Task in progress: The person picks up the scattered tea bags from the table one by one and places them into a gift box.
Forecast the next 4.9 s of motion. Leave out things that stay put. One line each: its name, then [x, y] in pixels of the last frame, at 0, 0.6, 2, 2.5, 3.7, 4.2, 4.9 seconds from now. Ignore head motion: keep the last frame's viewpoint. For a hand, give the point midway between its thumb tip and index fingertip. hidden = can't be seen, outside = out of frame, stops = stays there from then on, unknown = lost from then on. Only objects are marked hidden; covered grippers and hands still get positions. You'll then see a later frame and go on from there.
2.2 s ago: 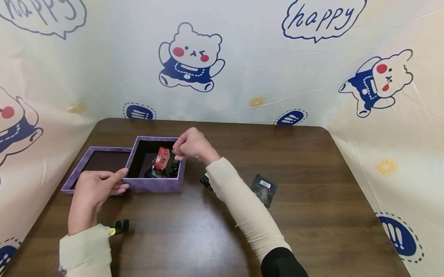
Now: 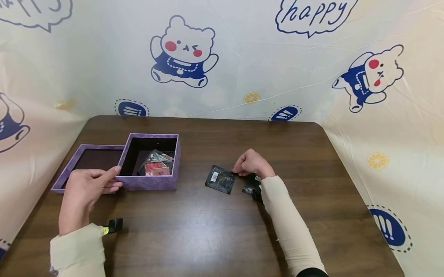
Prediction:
black tea bag packet: [221, 179] [220, 179] [214, 148] [198, 138] [153, 151] [159, 161] [159, 168]
right hand: [228, 171] [228, 172] [224, 144] [209, 134] [160, 141] [159, 147] [161, 148]

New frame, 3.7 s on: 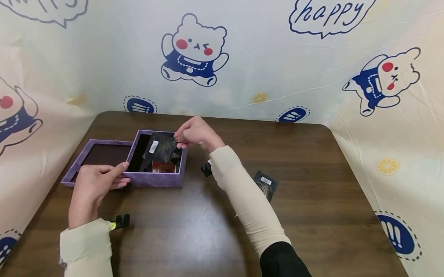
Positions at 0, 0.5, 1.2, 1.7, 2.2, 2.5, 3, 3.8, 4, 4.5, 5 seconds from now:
black tea bag packet: [161, 148] [167, 159] [166, 166] stops
black tea bag packet: [265, 186] [265, 186] [265, 186] [265, 186] [265, 186] [265, 186] [265, 186] [269, 188] [270, 187] [260, 178] [260, 157]
right hand: [169, 139] [167, 145] [169, 146] [191, 147] [224, 154] [241, 158] [256, 163] [253, 172] [255, 171] [260, 167] [259, 149]

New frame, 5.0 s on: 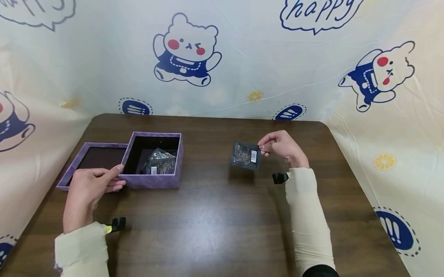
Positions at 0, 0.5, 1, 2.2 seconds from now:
black tea bag packet: [246, 156] [223, 151] [193, 150] [146, 158]
right hand: [254, 148] [237, 144] [210, 142] [161, 144]

